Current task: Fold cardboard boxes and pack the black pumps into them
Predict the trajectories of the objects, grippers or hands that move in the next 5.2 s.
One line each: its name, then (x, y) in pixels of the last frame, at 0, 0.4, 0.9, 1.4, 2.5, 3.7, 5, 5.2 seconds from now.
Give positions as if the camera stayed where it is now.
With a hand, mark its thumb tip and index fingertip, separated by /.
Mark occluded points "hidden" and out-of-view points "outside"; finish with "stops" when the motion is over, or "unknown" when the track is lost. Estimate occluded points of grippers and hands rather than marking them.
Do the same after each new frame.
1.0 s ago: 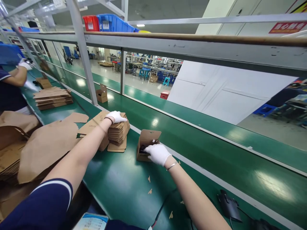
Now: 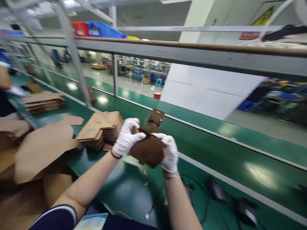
brown cardboard box: (148, 150) (138, 150) (147, 148) (142, 135) (143, 143) (143, 143) (143, 143) (151, 130)
brown cardboard box: hidden hidden hidden hidden (101, 123) (101, 123) (94, 124) (92, 124)
black pump with cable: (187, 190) (187, 190) (187, 190) hidden (172, 173) (148, 167) (139, 149) (147, 133)
left hand: (147, 134)/(139, 128) (135, 124)/(133, 126) (142, 138)/(144, 144) (129, 128)/(131, 122) unknown
right hand: (169, 138)/(163, 141) (154, 141)/(152, 133) (159, 145)/(153, 149) (163, 141)/(163, 134) (170, 179)/(181, 167) (153, 152)/(153, 153) (136, 153)/(138, 148) (150, 140)/(148, 137)

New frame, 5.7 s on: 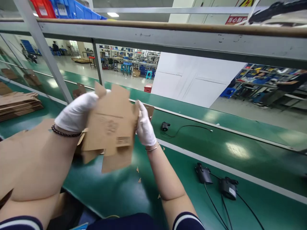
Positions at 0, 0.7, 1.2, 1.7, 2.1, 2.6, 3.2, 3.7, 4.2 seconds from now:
brown cardboard box: (110, 128) (123, 143) (118, 151) (133, 138) (145, 153) (143, 145) stops
black pump with cable: (131, 124) (120, 113) stops
black pump with cable: (203, 174) (203, 174) (203, 174) (203, 174) (203, 174) (181, 161) (152, 162) (150, 170) (136, 154)
left hand: (110, 97)/(110, 100) (127, 127)/(130, 127) (133, 144)/(133, 141) (117, 132)/(117, 123) (133, 142)/(134, 137) (173, 174)/(166, 156) (149, 152)/(156, 147) unknown
right hand: (131, 115)/(136, 102) (144, 133)/(139, 131) (143, 140)/(141, 145) (152, 141)/(152, 135) (157, 145)/(162, 144) (174, 165)/(181, 159) (170, 163)/(173, 164) (151, 152)/(153, 155) (142, 166)/(141, 165)

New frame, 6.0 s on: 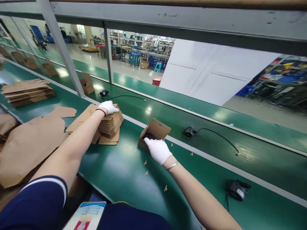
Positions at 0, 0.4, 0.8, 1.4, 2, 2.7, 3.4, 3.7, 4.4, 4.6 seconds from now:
brown cardboard box: (153, 134) (162, 108) (91, 81) stops
brown cardboard box: (84, 117) (99, 110) (150, 130) (150, 136) (148, 132) (135, 133) (131, 131) stops
black pump with cable: (150, 137) (146, 130) (141, 119) (129, 94) (129, 94) (129, 94) (129, 94) (129, 94) hidden hidden
black pump with cable: (189, 132) (189, 132) (189, 132) (189, 132) (189, 132) (149, 113) (167, 127) (152, 126) (124, 125) (144, 149)
left hand: (119, 108)/(113, 103) (118, 101)/(112, 98) unknown
right hand: (148, 144)/(147, 139) (149, 116)/(152, 110) (162, 122)/(151, 108) (158, 127)/(154, 126) (168, 126)/(165, 118) (149, 115)/(150, 121) (161, 135)/(170, 121) (166, 150)/(163, 139) (151, 176)/(147, 174) (158, 135)/(157, 132)

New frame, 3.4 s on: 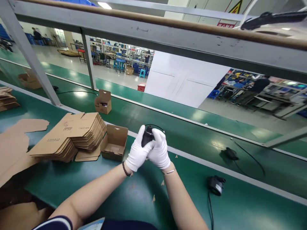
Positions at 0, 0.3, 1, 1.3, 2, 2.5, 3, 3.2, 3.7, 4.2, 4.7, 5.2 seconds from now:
brown cardboard box: (114, 142) (114, 142) (114, 142) (114, 142) (114, 142) (114, 142) (141, 119) (146, 120) stops
brown cardboard box: (65, 132) (65, 132) (65, 132) (65, 132) (65, 132) (65, 132) (53, 131) (73, 131) (131, 164) (134, 160) (140, 161) (136, 155)
black pump with cable: (148, 136) (131, 138) (99, 141) (120, 168) (113, 151) (112, 149) (139, 120) (137, 120) (122, 120) stops
left hand: (152, 143)/(143, 127) (140, 142)/(135, 129) (112, 136)/(110, 131) (129, 174)/(131, 141) (125, 155)/(113, 134) (99, 135)/(98, 130) (98, 119)/(90, 114) (96, 111)/(89, 104) (109, 144)/(106, 135) unknown
right hand: (145, 143)/(152, 128) (149, 160)/(146, 148) (134, 193)/(130, 192) (138, 148)/(137, 144) (122, 148)/(117, 139) (109, 150)/(110, 149) (140, 126)/(139, 122) (131, 119)/(133, 111) (151, 140)/(144, 128) (144, 144)/(142, 142) (159, 147)/(156, 139) (147, 146)/(147, 140)

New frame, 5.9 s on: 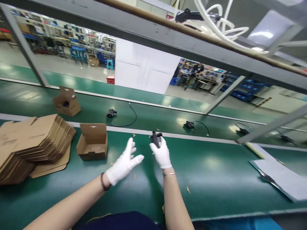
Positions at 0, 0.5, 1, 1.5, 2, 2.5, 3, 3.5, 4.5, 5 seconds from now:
brown cardboard box: (93, 142) (93, 142) (93, 142) (93, 142) (93, 142) (90, 139) (110, 102) stops
brown cardboard box: (24, 137) (24, 137) (24, 137) (24, 137) (24, 137) outside (15, 125) (90, 149) (85, 141) (84, 139)
black pump with cable: (156, 139) (120, 151) (91, 141) (52, 142) (69, 137) (85, 145) (54, 98) stops
left hand: (139, 149)/(133, 137) (128, 161)/(124, 131) (107, 146)/(99, 125) (78, 138)/(79, 129) (64, 134)/(47, 116) (63, 122)/(49, 119) (41, 110)/(37, 96) (68, 130)/(65, 128) unknown
right hand: (151, 143)/(156, 136) (130, 133)/(128, 132) (109, 159)/(105, 159) (99, 157)/(95, 153) (87, 134)/(81, 128) (97, 150)/(93, 139) (93, 110)/(98, 97) (118, 116)/(108, 111) (116, 124)/(116, 116) (107, 123)/(111, 128)

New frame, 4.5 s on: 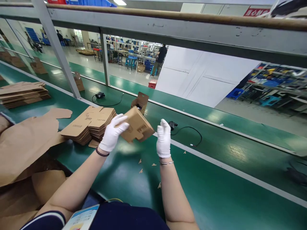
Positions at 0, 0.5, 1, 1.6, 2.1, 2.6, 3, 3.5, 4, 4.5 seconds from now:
brown cardboard box: (137, 135) (134, 132) (125, 126) (125, 126) (125, 126) (125, 126) (125, 126) (125, 126) (125, 127) (151, 110)
black pump with cable: (172, 125) (172, 125) (159, 115) (156, 143) (129, 122) (121, 127) (124, 133) (121, 123) (122, 127) (149, 113)
right hand: (157, 127)/(157, 120) (146, 124)/(148, 130) (157, 118)/(161, 117) (168, 132)/(169, 131) (142, 169)/(142, 167) (143, 144)/(139, 140) (128, 130)/(127, 122) (123, 117)/(125, 117) (117, 132)/(122, 129) (149, 119)/(148, 115)

